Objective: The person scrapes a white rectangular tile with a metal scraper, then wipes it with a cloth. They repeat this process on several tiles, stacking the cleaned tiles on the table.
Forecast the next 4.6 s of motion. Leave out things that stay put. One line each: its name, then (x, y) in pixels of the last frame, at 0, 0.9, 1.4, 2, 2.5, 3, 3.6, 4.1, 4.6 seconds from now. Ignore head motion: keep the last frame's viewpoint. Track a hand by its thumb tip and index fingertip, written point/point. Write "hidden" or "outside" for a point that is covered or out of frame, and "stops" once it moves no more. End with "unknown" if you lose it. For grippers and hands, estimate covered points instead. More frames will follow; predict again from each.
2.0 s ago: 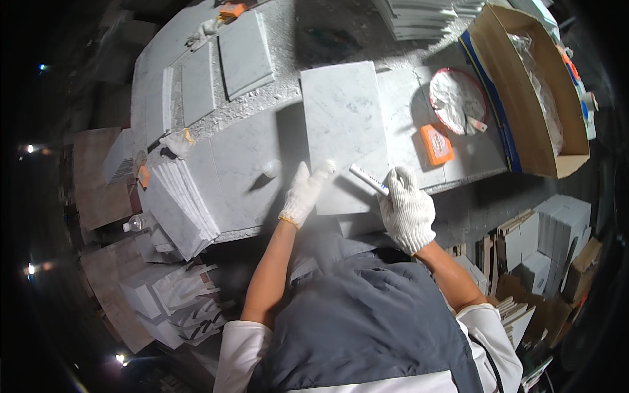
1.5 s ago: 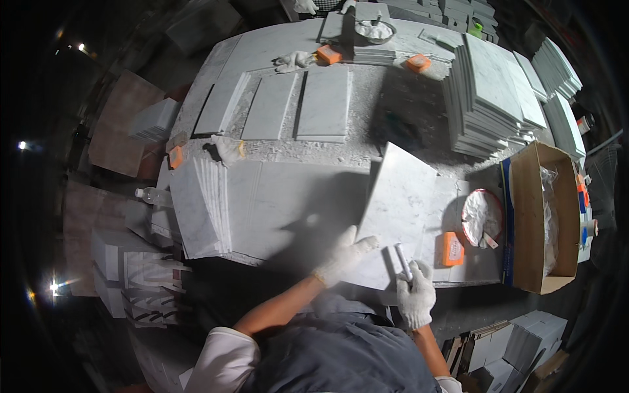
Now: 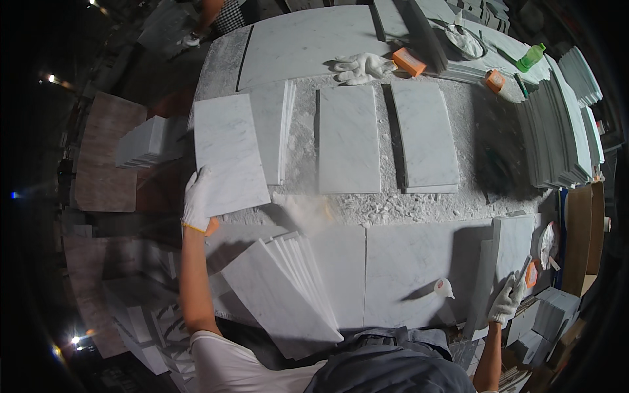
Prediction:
white marble tile: (231, 154) (261, 129) stops
white marker pen: (520, 277) (524, 275) (524, 278) (537, 339) (547, 314) (533, 302) (526, 258) stops
left hand: (205, 169)/(210, 167) (227, 136)/(218, 144) (439, 297)/(447, 275) (516, 229)/(522, 200) (491, 280)/(497, 255) (498, 354)/(508, 336) (500, 291)/(504, 264) (499, 280)/(510, 247) (488, 332)/(489, 324)
right hand: (513, 279)/(517, 273) (514, 281)/(517, 276) (507, 281)/(511, 271) (522, 334)/(520, 327) (532, 310)/(528, 304) (514, 304)/(514, 297) (511, 285)/(522, 271) (514, 302)/(520, 292) (508, 300)/(520, 282)

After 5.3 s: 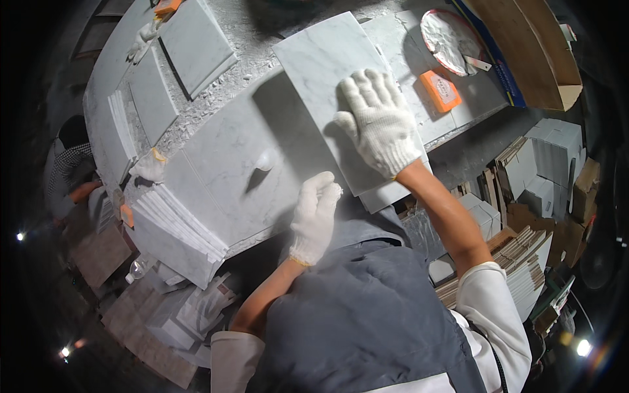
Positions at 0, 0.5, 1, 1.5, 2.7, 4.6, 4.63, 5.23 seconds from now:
white marble tile with grey veins: (342, 100) (342, 100) (348, 95) (344, 100) (417, 178) (298, 141) (271, 143) (192, 212)
left hand: (332, 189)/(325, 178) (341, 178)/(330, 170) (340, 151)/(326, 170) (342, 149)/(320, 158) (358, 233)/(364, 243) (298, 255)/(273, 224) (285, 257)/(255, 226) (227, 271)/(208, 247)
right hand: (336, 117)/(346, 81) (403, 137)/(412, 120) (364, 174)/(367, 157) (393, 149)/(405, 123) (435, 126)/(411, 111) (314, 108)/(295, 117) (312, 114)/(298, 120) (226, 200)/(221, 159)

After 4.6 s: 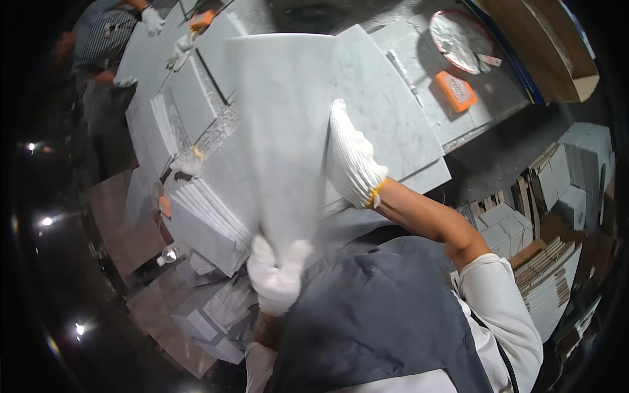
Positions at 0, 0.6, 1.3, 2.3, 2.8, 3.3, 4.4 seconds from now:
white marble tile with grey veins: (287, 138) (236, 186) (224, 181) (238, 204) (208, 236) (210, 231) (199, 233)
left hand: (299, 241)/(274, 210) (249, 253)/(235, 232) (250, 255)/(231, 232) (236, 257)/(231, 237) (210, 264)/(208, 259) (214, 257)/(213, 254) (214, 231)/(200, 226)
right hand: (327, 114)/(318, 121) (248, 183)/(248, 152) (231, 203)/(251, 143) (246, 163)/(257, 160) (382, 101)/(382, 82) (393, 131)/(384, 111) (405, 126)/(396, 108)

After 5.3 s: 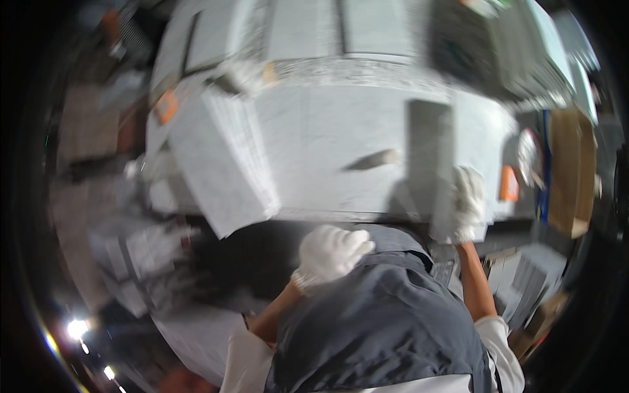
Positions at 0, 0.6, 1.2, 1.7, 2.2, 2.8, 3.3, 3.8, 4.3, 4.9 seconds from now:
left hand: (369, 243)/(364, 235) (417, 251)/(422, 241) (403, 248)/(409, 233) (431, 210)/(432, 198) (446, 189)/(457, 170) (440, 233)/(447, 222) (431, 255)/(438, 245) (416, 260)/(419, 254) (330, 269)/(340, 263) (243, 223)/(242, 202)
right hand: (456, 189)/(459, 170) (481, 208)/(488, 194) (480, 163)/(493, 149) (470, 168)/(479, 149) (481, 169)/(485, 154) (455, 168)/(465, 151) (483, 229)/(491, 221) (412, 285)/(424, 287) (408, 279)/(425, 282) (365, 289)/(393, 287)

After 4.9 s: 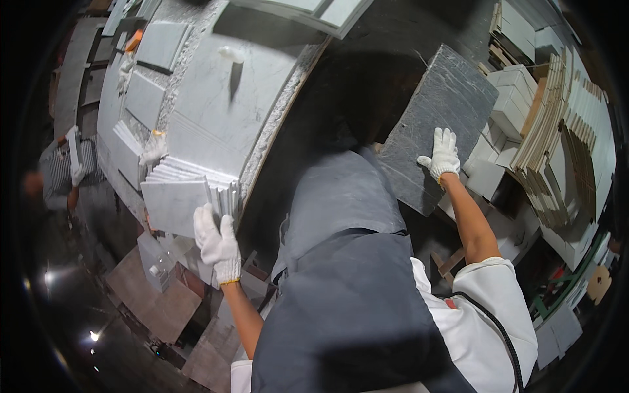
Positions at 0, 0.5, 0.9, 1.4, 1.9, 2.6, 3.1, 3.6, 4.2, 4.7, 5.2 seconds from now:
white marble tile with grey veins: (177, 206) (177, 206) (177, 206) (177, 206) (177, 206) (177, 206) (177, 206) (177, 206) (183, 210) (186, 193) (180, 196)
left hand: (226, 218)/(207, 204) (250, 214)/(227, 201) (252, 209)/(229, 198) (246, 210)/(223, 202) (223, 207)/(207, 208) (227, 209)/(210, 225) (226, 207)/(214, 228) (234, 201)/(214, 217) (204, 222)/(207, 231) (200, 219)/(204, 208) (191, 238)/(193, 224)
right hand: (422, 160)/(440, 129) (427, 159)/(444, 125) (431, 158)/(446, 123) (431, 148)/(445, 125) (270, 128)/(271, 115) unknown

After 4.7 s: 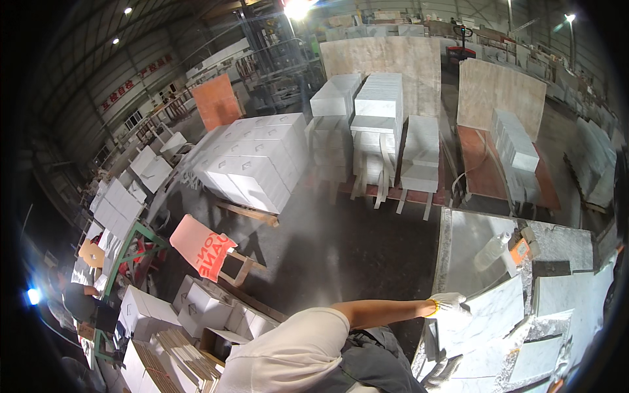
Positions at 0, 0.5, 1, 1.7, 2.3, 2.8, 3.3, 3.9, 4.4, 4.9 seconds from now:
white marble tile with grey veins: (482, 316) (479, 328) (464, 369) (453, 385) (452, 385) stops
left hand: (465, 305)/(464, 310) (459, 317)/(462, 320) (450, 355)/(448, 353) (440, 373)/(434, 371) (432, 374)/(444, 370) (460, 342)/(477, 342) (460, 345)/(473, 345) (468, 331)/(473, 330) (469, 322)/(475, 323) (472, 328)/(477, 328)

